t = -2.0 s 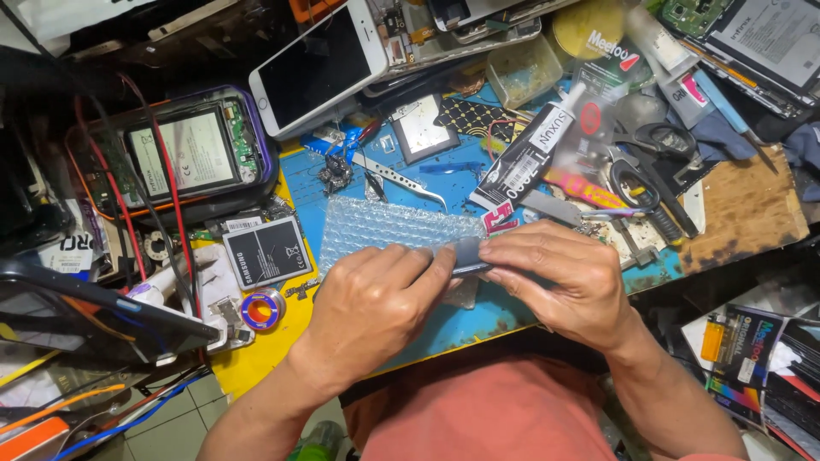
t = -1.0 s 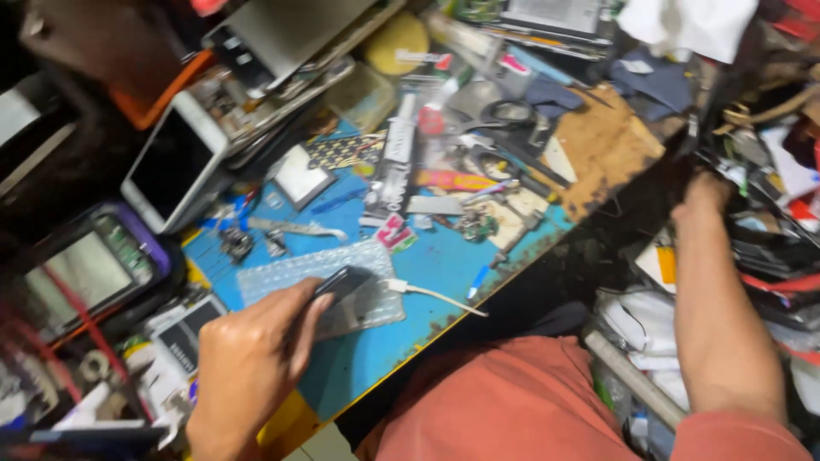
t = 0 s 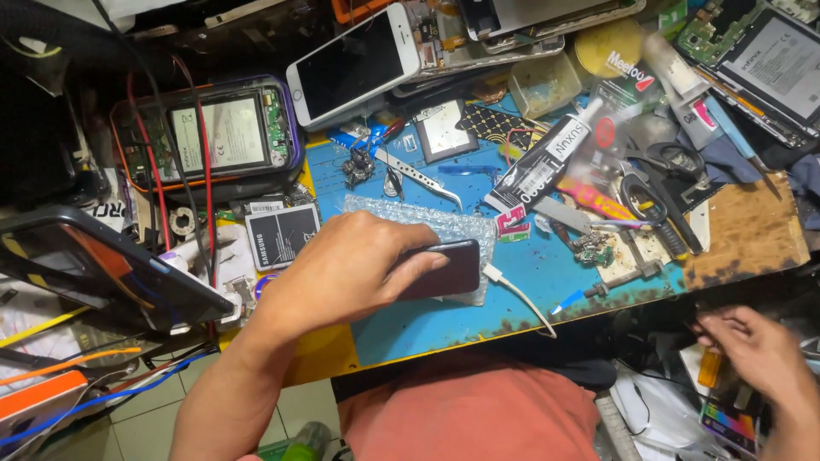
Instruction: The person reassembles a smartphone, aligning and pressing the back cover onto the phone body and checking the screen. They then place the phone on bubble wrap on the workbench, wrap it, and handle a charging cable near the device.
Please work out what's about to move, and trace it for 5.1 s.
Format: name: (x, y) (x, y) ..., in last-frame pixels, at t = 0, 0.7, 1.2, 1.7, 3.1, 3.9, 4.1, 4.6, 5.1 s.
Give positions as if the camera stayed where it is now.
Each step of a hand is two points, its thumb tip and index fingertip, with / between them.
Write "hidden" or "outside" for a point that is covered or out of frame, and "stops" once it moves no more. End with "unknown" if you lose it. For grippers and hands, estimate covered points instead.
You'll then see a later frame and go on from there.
dark blue Oppo smartphone: (436, 271) (439, 304) (445, 284) (464, 264) (432, 253) (451, 258) (453, 257) (489, 256) (370, 303)
left hand: (439, 261)/(414, 264) (444, 277)/(425, 282) (451, 267)/(423, 270) (462, 272)/(428, 270) (439, 222)/(452, 211) (452, 276)/(433, 260) (456, 281)/(442, 253) (441, 280)/(475, 243) (370, 316)/(366, 287)
right hand: (710, 323)/(709, 324) (488, 279)/(498, 280) (478, 277)/(479, 217) (472, 266)/(479, 253) (500, 286)/(511, 196) (478, 266)/(473, 239) (463, 274)/(458, 251) (655, 339)/(650, 322) (667, 188)/(670, 181)

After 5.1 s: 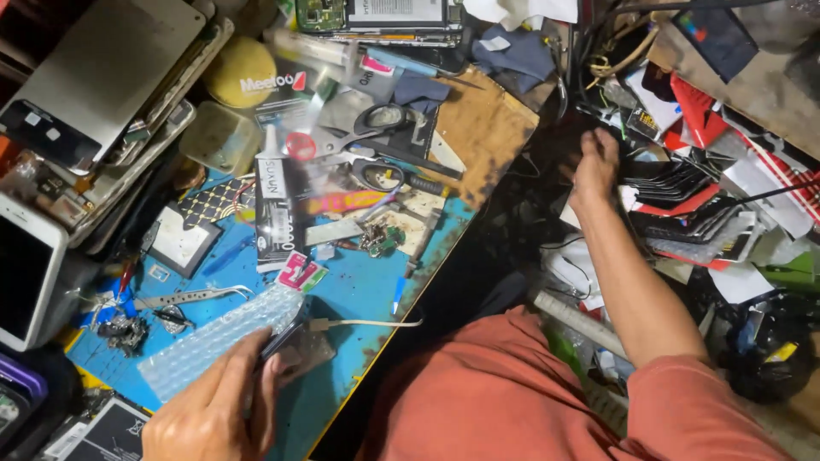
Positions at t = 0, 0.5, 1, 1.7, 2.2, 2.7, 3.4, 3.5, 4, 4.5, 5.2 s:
dark blue Oppo smartphone: (277, 343) (375, 266) (403, 256) (400, 259) (377, 262) (406, 253) (395, 249) (394, 251) (355, 267) (359, 260) (358, 252)
left hand: (279, 356)/(269, 328) (368, 293)/(363, 268) (404, 280)/(391, 258) (398, 277)/(394, 245) (389, 276)/(404, 259) (390, 274)/(396, 253) (367, 259)/(370, 260) (366, 259)/(372, 247) (341, 279)/(332, 274) (344, 278)/(335, 269) (344, 286)/(344, 266)
right hand: (587, 138)/(590, 130) (674, 183)/(691, 175) (698, 212)/(699, 207) (448, 292)/(462, 240) (429, 286)/(456, 273) (424, 278)/(451, 270) (411, 252)/(412, 227) (402, 262)/(398, 225) (483, 254)/(493, 233) (705, 236)/(713, 223) (742, 203)/(745, 189)

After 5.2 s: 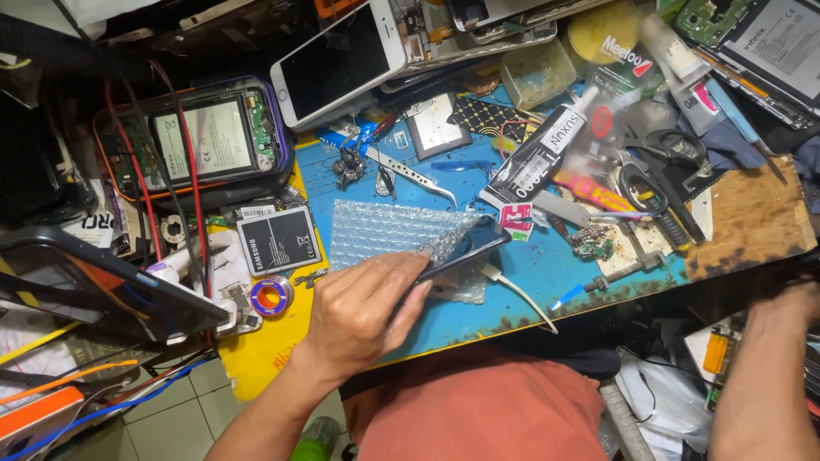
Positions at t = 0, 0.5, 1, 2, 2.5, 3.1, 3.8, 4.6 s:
dark blue Oppo smartphone: (448, 251) (427, 241) (447, 255) (448, 256) (437, 254) (405, 240) (388, 238) (371, 217)
left hand: (429, 281)/(432, 262) (406, 254)/(417, 243) (425, 284)/(424, 260) (422, 291)/(432, 270) (412, 278)/(423, 257) (338, 242)/(366, 203) (324, 176)/(378, 137) (300, 145)/(347, 119)
right hand: (815, 282)/outside (779, 280)/(782, 270) (744, 330)/(749, 333) (451, 296)/(486, 295) (445, 266)/(462, 264) (479, 228)/(473, 206) (454, 251)/(455, 209) (433, 298)/(436, 270)

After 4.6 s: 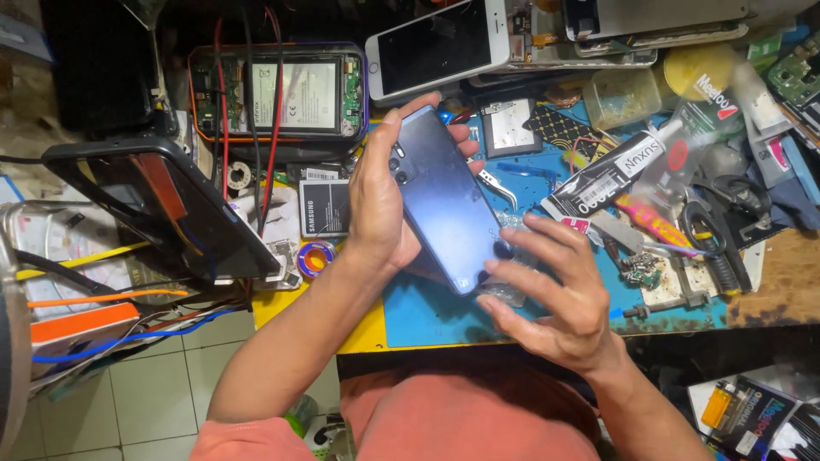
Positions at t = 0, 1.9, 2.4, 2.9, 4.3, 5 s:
dark blue Oppo smartphone: (443, 199) (493, 219) (492, 221) (496, 221) (453, 194) (461, 218)
left hand: (396, 115)/(441, 99) (479, 232)/(479, 218) (473, 239)/(470, 226) (478, 238)/(475, 227) (445, 200)/(459, 169) (465, 224)/(470, 197)

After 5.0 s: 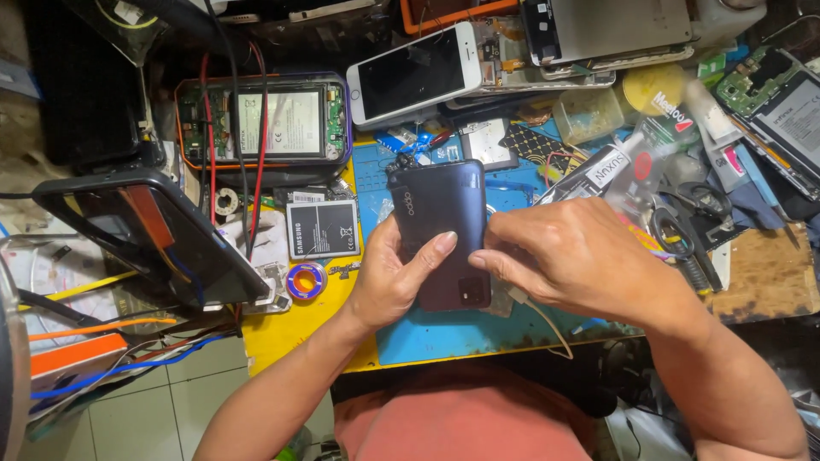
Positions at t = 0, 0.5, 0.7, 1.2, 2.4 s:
dark blue Oppo smartphone: (443, 233) (449, 220) (451, 212) (452, 211) (462, 246)
left hand: (448, 238)/(451, 212) (476, 258)/(418, 159) (485, 279)/(411, 150) (483, 270)/(425, 156) (457, 257)/(452, 177)
right hand: (477, 259)/(510, 258) (473, 251)/(493, 246) (465, 263)/(478, 258) (481, 263)/(484, 270) (477, 274)/(476, 275)

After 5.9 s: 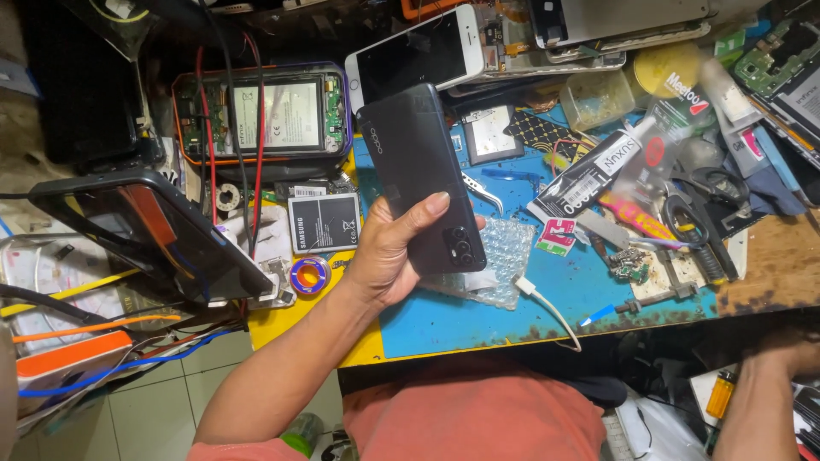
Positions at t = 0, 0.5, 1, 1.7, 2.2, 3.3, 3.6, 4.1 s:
dark blue Oppo smartphone: (418, 179) (415, 177) (415, 179) (428, 194) (430, 195) (425, 196) (407, 196) (466, 261)
left hand: (447, 199)/(451, 186) (440, 195)/(443, 184) (439, 196)/(443, 178) (459, 218)/(469, 210) (459, 219)/(461, 208) (456, 221)/(459, 209) (446, 221)/(451, 196) (455, 244)/(445, 195)

